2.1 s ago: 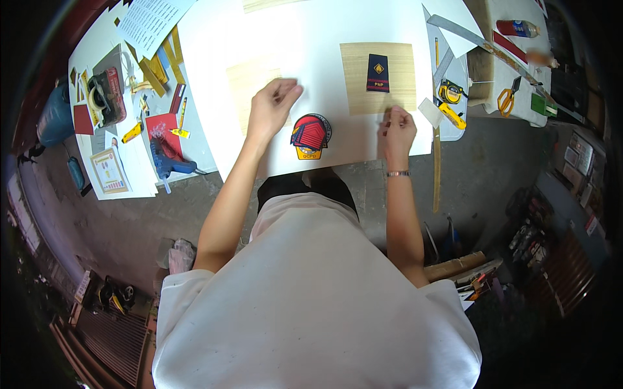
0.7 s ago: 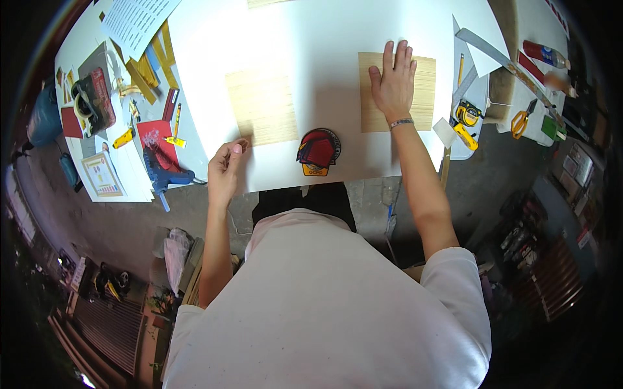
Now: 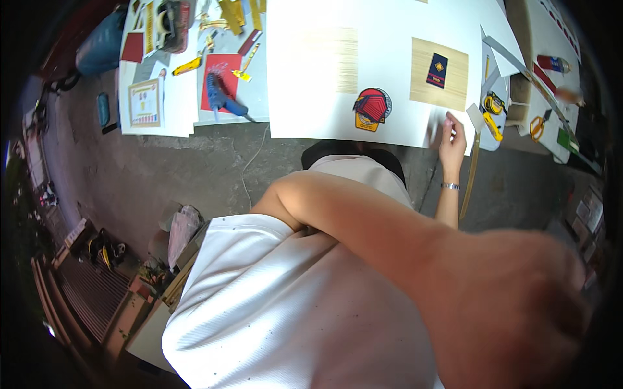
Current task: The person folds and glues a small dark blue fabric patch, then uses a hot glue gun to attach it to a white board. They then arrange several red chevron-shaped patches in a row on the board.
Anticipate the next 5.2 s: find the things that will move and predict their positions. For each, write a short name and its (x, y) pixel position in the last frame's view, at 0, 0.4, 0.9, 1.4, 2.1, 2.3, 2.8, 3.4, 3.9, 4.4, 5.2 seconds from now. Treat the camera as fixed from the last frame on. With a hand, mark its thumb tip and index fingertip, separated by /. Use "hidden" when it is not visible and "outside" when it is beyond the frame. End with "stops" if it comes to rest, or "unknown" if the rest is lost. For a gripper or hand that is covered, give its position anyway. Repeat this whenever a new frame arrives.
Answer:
left hand: (522, 294)/(537, 303) (493, 280)/(500, 271) (303, 198)/(296, 204) (340, 140)/(332, 138) (370, 112)/(355, 89) (369, 112)/(352, 88) (374, 113)/(352, 87) (338, 111)/(330, 104) (333, 97)/(328, 92) (381, 116)/(362, 85) (445, 85)/(435, 83)
right hand: (447, 119)/(447, 112) (442, 100)/(443, 102) (409, 41)/(430, 28) (431, 42)/(441, 32) (440, 145)/(437, 153) (446, 148)/(446, 154) (439, 141)/(440, 146) (422, 139)/(423, 145) (405, 163)/(409, 170) (452, 128)/(447, 128) (453, 80)/(454, 78)

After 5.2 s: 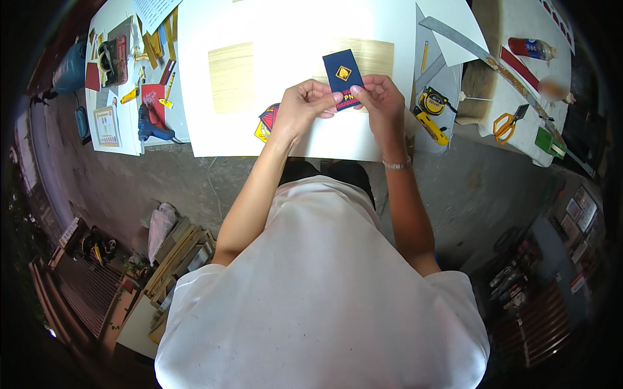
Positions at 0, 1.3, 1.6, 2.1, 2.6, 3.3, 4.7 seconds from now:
dark blue PNP fabric patch: (344, 79) (334, 88) (335, 88) (323, 87) (307, 87) (314, 90) (357, 69)
left hand: (339, 95)/(332, 93) (333, 116)/(327, 113) (331, 114)/(327, 114) (314, 104)/(309, 104) (303, 98)/(298, 98) (294, 85)/(288, 91) (248, 124)/(263, 142)
right hand: (354, 86)/(360, 82) (349, 110)/(348, 110) (351, 106)/(347, 110) (328, 99)/(330, 100) (312, 96)/(315, 99) (319, 110)/(323, 101) (363, 114)/(365, 112)

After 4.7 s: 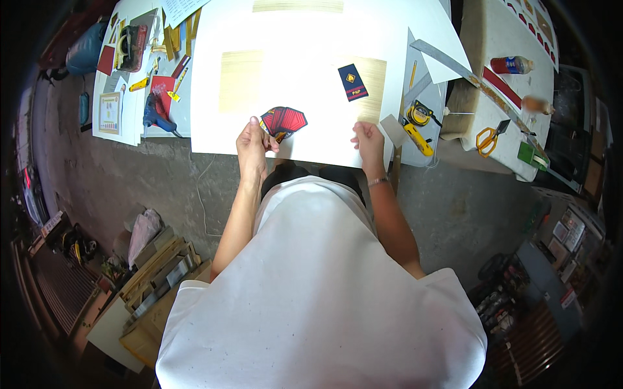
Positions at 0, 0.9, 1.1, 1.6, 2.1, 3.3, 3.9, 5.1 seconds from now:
small grey cardboard piece: (392, 130) (385, 100) (377, 83) (368, 75) stops
red one-stripe chevron patch: hidden hidden hidden hidden hidden (254, 90) (216, 140) (215, 137)
medium red pentagonal chevron patch: hidden hidden hidden hidden hidden (222, 115) (193, 175) (195, 172)
tall red pentagonal chevron patch: (287, 121) (293, 120) (293, 120) (289, 122) (320, 85) (307, 69) stops
yellow police badge patch: (260, 132) (260, 132) (260, 132) (276, 138) (281, 105) (287, 77) stops
left hand: (252, 116)/(264, 135) (231, 183)/(232, 192) (239, 156)/(239, 162) (288, 136)/(272, 115) (288, 93)/(282, 82) (213, 124)/(217, 121) (190, 185)/(191, 180) (190, 183)/(192, 179)
right hand: (355, 126)/(356, 125) (389, 94)/(394, 94) (382, 72)/(386, 73) (295, 127)/(298, 108) (315, 84)/(320, 77) (257, 92)/(256, 82) (218, 137)/(222, 136) (217, 135)/(221, 133)

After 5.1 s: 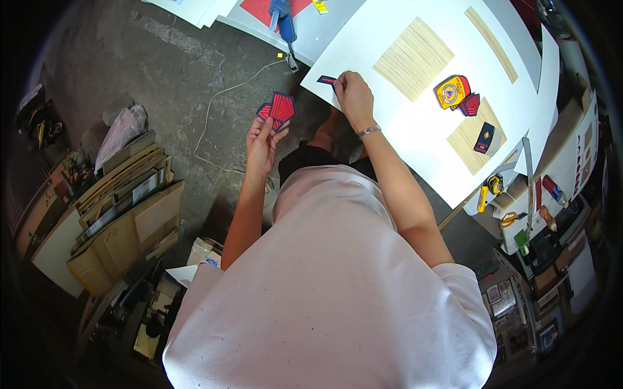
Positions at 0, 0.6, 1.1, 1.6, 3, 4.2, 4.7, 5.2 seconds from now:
red two-stripe chevron patch: hidden (309, 104) (340, 103) (366, 106) (353, 99) stops
small red pentagonal chevron patch: hidden (320, 117) (338, 115) (330, 121) (346, 126) (373, 127) (380, 119) (377, 119)
medium red pentagonal chevron patch: (281, 107) (341, 104) (389, 101) (389, 101) (382, 106) (406, 118) stops
left hand: (268, 118)/(272, 113) (314, 114)/(316, 109) (337, 118)/(334, 108) (324, 121)/(324, 117) (333, 131)/(350, 101) (358, 128)/(355, 127) (360, 130)/(354, 131) (369, 117)/(363, 123)
right hand: (336, 82)/(342, 83) (342, 103)/(345, 103) (367, 107)/(367, 102) (372, 106)/(374, 105) (383, 114)/(383, 102) (402, 126)/(413, 112) (373, 124)/(374, 112) (382, 123)/(383, 112)

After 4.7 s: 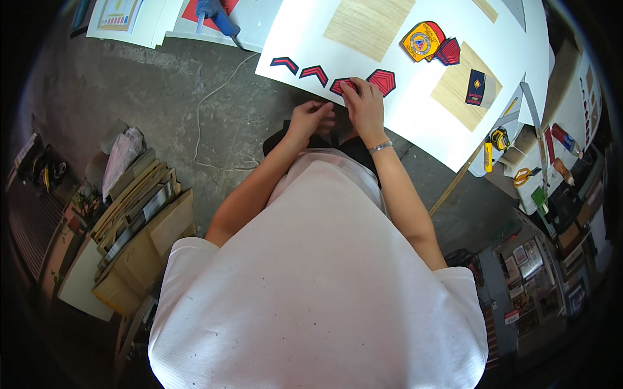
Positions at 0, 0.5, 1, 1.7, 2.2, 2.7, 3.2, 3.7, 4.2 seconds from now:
medium red pentagonal chevron patch: (382, 83) (382, 83) (369, 95) (368, 101) stops
large red pentagonal chevron patch: hidden hidden hidden hidden hidden hidden (445, 54) (438, 59) (419, 105)
tall red pentagonal chevron patch: (449, 53) (449, 53) (449, 53) (449, 53) (449, 53) (447, 53) (471, 83) (465, 105) (446, 130)
left hand: (332, 105)/(329, 107) (340, 89)/(337, 97) (341, 87)/(336, 97) (340, 91)/(334, 100) (328, 97)/(325, 107) (339, 98)/(336, 103) (433, 66)/(431, 48) (429, 55)/(421, 48) (401, 111)/(399, 106)
right hand: (346, 95)/(342, 83) (354, 92)/(351, 80) (369, 105)/(367, 92) (368, 111)/(364, 97) (400, 94)/(406, 82) (439, 50)/(459, 48) (472, 89)/(479, 86) (473, 107)/(473, 99) (452, 116)/(446, 114)

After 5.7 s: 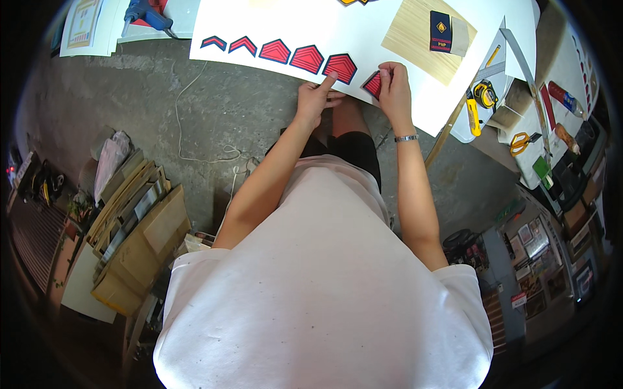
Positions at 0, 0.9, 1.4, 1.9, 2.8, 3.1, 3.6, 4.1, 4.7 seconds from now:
tall red pentagonal chevron patch: (376, 85) (367, 78) stops
red chevron patch with gold star: hidden hidden hidden hidden (411, 28) (400, 93) stops
yellow police badge patch: (350, 2) (350, 2) (350, 2) outside outside outside stops
left hand: (336, 72)/(338, 79) (334, 72)/(337, 80) (332, 86)/(319, 92) outside outside (323, 29)/(319, 20) (354, 118)/(372, 91) (357, 114)/(376, 91) (359, 116)/(376, 92)
right hand: (380, 67)/(382, 66) (366, 82)/(374, 63) (389, 36)/(397, 25) outside (415, 31)/(417, 28) (401, 90)/(410, 87) (387, 99)/(402, 88) (389, 102)/(405, 91) (371, 110)/(390, 96)

